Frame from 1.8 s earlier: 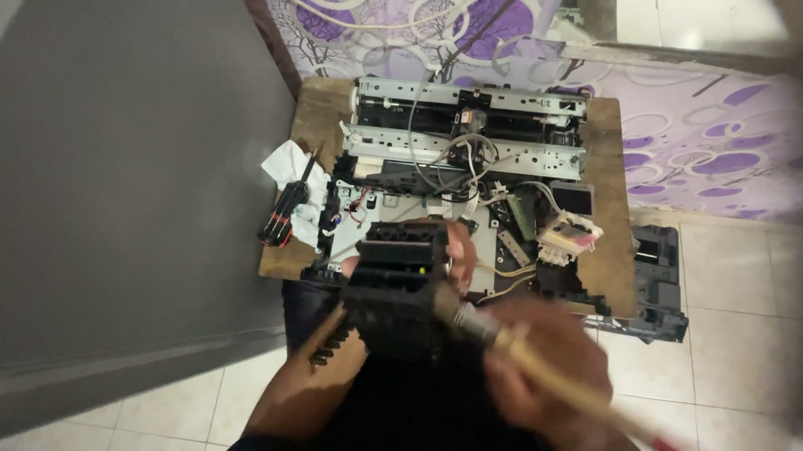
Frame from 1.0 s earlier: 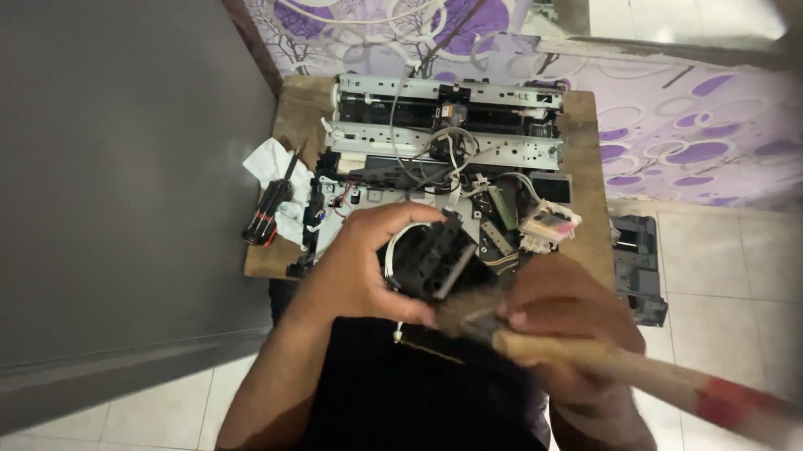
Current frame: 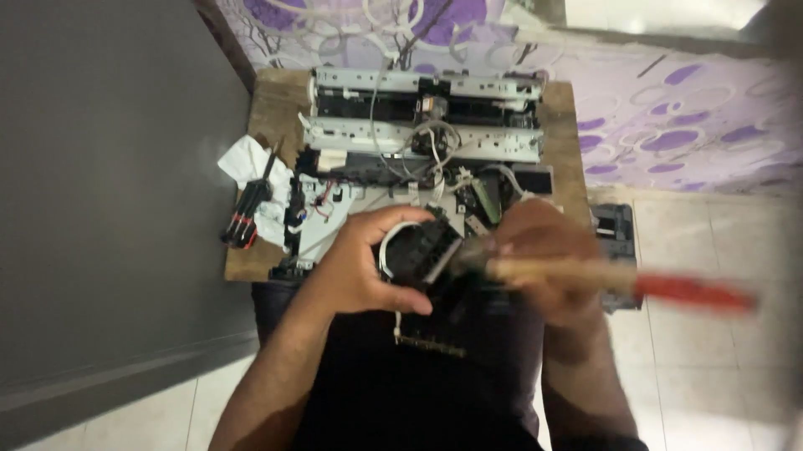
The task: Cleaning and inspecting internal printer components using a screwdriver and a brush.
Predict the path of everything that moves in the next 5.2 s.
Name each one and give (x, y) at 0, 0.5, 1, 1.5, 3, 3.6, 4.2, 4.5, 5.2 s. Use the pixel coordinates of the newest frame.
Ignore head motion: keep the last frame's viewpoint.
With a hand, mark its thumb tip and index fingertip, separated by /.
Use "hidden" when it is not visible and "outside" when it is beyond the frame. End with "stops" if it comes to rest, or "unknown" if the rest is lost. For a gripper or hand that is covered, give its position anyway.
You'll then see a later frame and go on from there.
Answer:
black ink cartridge holder with wired circuit board: (423, 257) (426, 258) (421, 260) (414, 270) (418, 257) (376, 259) (396, 227) (406, 237) (398, 239)
wooden paintbrush with red tip: (590, 276) (628, 199) (634, 287) (589, 264) (586, 298) (708, 211) (558, 218) (538, 235) (538, 235)
left hand: (433, 319)/(437, 225) (435, 310)/(425, 215) (448, 324)/(435, 211) (436, 333)/(419, 220) (441, 330)/(430, 217) (343, 283)/(377, 210) (356, 220)/(371, 198) (376, 235)/(375, 196) (395, 265)/(382, 218)
right hand: (508, 281)/(498, 261) (572, 208)/(605, 191) (525, 315)/(558, 293) (533, 288)/(524, 254) (502, 301)/(489, 289) (645, 223)/(666, 208) (548, 220)/(560, 224) (579, 222)/(591, 212) (406, 297)/(421, 264)

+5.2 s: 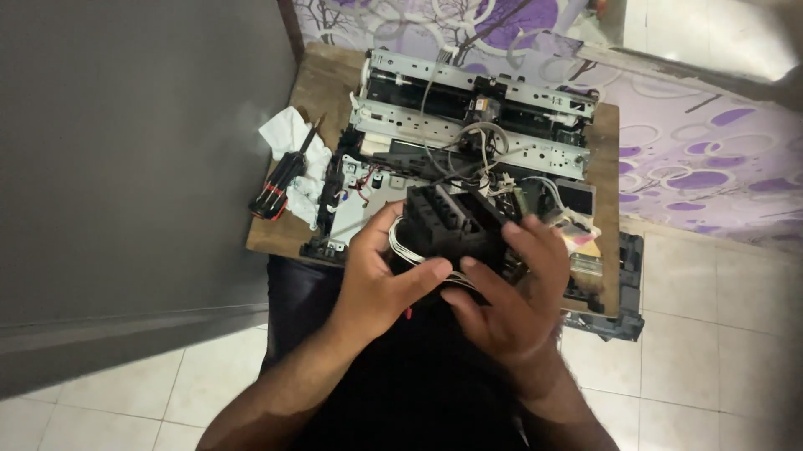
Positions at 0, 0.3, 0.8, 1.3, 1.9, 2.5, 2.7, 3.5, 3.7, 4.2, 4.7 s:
black ink cartridge holder with wired circuit board: (452, 234) (460, 245) (467, 245) (458, 238) (456, 239) (456, 242) (455, 248) (532, 281) (537, 283) (540, 275) (544, 277)
left hand: (449, 261)/(436, 211) (428, 257)/(436, 205) (435, 249)/(442, 196) (433, 244)/(442, 196) (439, 252)/(435, 192) (441, 256)/(445, 200) (449, 259)/(452, 211) (457, 277)/(476, 236) (467, 279)/(480, 248) (474, 286)/(482, 259) (478, 278)/(494, 257)
right hand: (451, 295)/(470, 263) (468, 285)/(477, 267) (475, 268)/(485, 274) (491, 247)/(487, 250) (466, 277)/(481, 277) (482, 266)/(503, 236) (461, 301)/(507, 236) (579, 247)/(613, 229) (560, 247)/(602, 223) (553, 246)/(593, 223) (543, 245)/(589, 222)

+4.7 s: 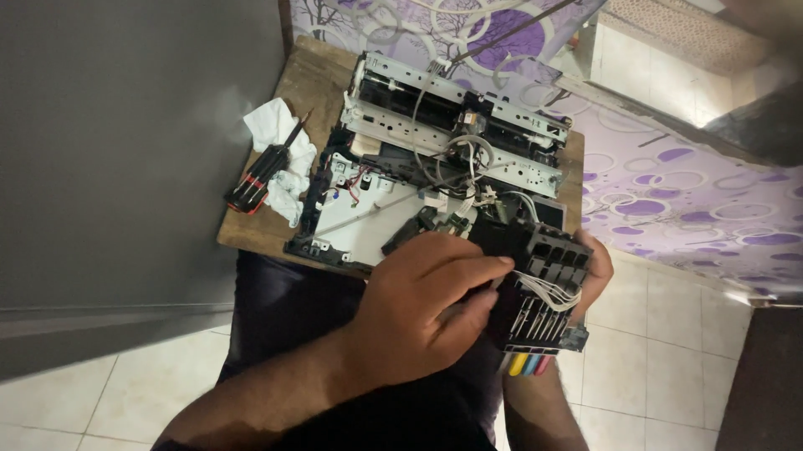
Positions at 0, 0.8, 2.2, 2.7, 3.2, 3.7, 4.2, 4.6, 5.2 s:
black ink cartridge holder with wired circuit board: (540, 286) (539, 269) (532, 274) (535, 261) (532, 260) (503, 245) (463, 219) (448, 207) (459, 207)
left hand: (487, 283)/(507, 264) (492, 273)/(529, 246) (507, 280)/(509, 272) (564, 365)/(550, 241) (487, 256)/(526, 235) (490, 233)/(478, 221) (472, 219)/(451, 195) (439, 201)/(423, 199) (465, 273)/(445, 227)
right hand: (531, 257)/(574, 238) (505, 249)/(533, 238) (490, 245)/(522, 233) (497, 257)/(531, 248) (509, 253)/(563, 238) (501, 242)/(562, 223) (443, 251)/(544, 209) (428, 261)/(519, 200) (449, 261)/(514, 222)

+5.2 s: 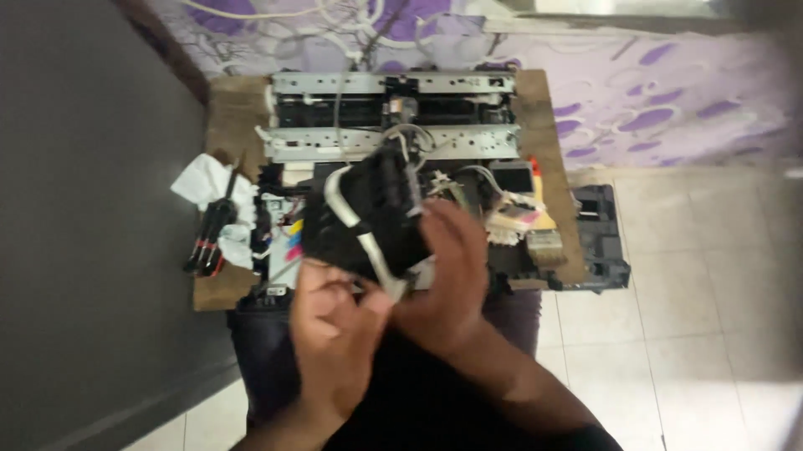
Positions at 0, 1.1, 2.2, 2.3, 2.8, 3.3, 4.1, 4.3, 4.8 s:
black ink cartridge holder with wired circuit board: (364, 219) (329, 249) (337, 240) (333, 239) (343, 237) (382, 236) (370, 244) (377, 250) (377, 248)
wooden paintbrush with red tip: (542, 219) (537, 222) (580, 219) (593, 227) (691, 236) (470, 382) (516, 378) (490, 366) (553, 340)
left hand: (385, 289)/(358, 244) (285, 287)/(307, 215) (303, 266)/(315, 211) (299, 262)/(309, 203) (316, 248)/(317, 215) (390, 268)/(367, 232) (381, 280)/(359, 256) stops
right hand: (373, 277)/(430, 214) (550, 213)/(565, 199) (574, 217)/(572, 212) (589, 219)/(590, 217) (696, 223)/(693, 241) (466, 388)/(469, 380) (437, 333)/(443, 306) (450, 335)/(455, 304) (492, 303)/(488, 304)

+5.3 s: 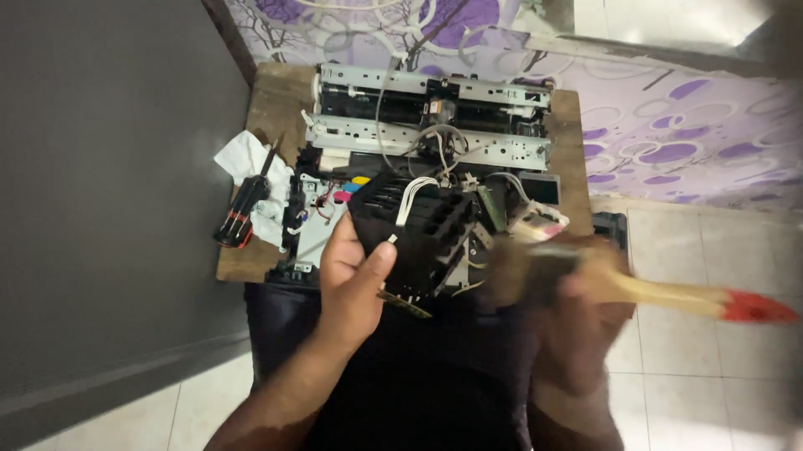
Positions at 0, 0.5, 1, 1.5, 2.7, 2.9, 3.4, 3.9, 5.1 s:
black ink cartridge holder with wired circuit board: (414, 232) (401, 260) (361, 240) (389, 226) (392, 227) (393, 229) (403, 226) (390, 221) (413, 230)
wooden paintbrush with red tip: (634, 288) (657, 275) (619, 245) (561, 238) (546, 236) stops
left hand: (391, 244)/(388, 205) (363, 232)/(370, 189) (307, 249)/(329, 185) (345, 239)/(363, 180) (380, 259)/(367, 195) (383, 263)/(369, 198) (399, 264)/(380, 205) (386, 262)/(368, 200) (373, 258)/(397, 199)
right hand: (552, 277)/(552, 270) (565, 247)/(593, 239) (600, 271)/(603, 232) (567, 245)/(576, 227) (444, 304)/(449, 289) (448, 278)/(448, 263) (454, 250)/(466, 230) (410, 301)/(474, 229) (438, 274)/(453, 249)

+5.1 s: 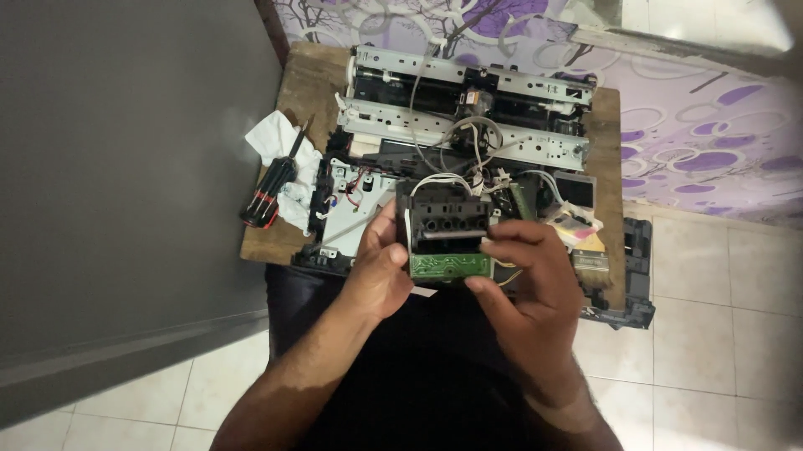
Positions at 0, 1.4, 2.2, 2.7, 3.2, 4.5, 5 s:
black ink cartridge holder with wired circuit board: (445, 225) (447, 230) (437, 228) (438, 225) (448, 236) (435, 231) (414, 217)
left hand: (405, 251)/(429, 192) (410, 267)/(427, 200) (416, 273)/(413, 201) (412, 266)/(424, 190) (428, 278)/(432, 213) (433, 277)/(416, 212) (424, 264)/(395, 206)
right hand: (469, 272)/(487, 248) (476, 284)/(488, 251) (476, 288)/(484, 264) (470, 278)/(480, 252) (495, 281)/(499, 250) (478, 291)/(499, 271) (471, 316)/(486, 302)

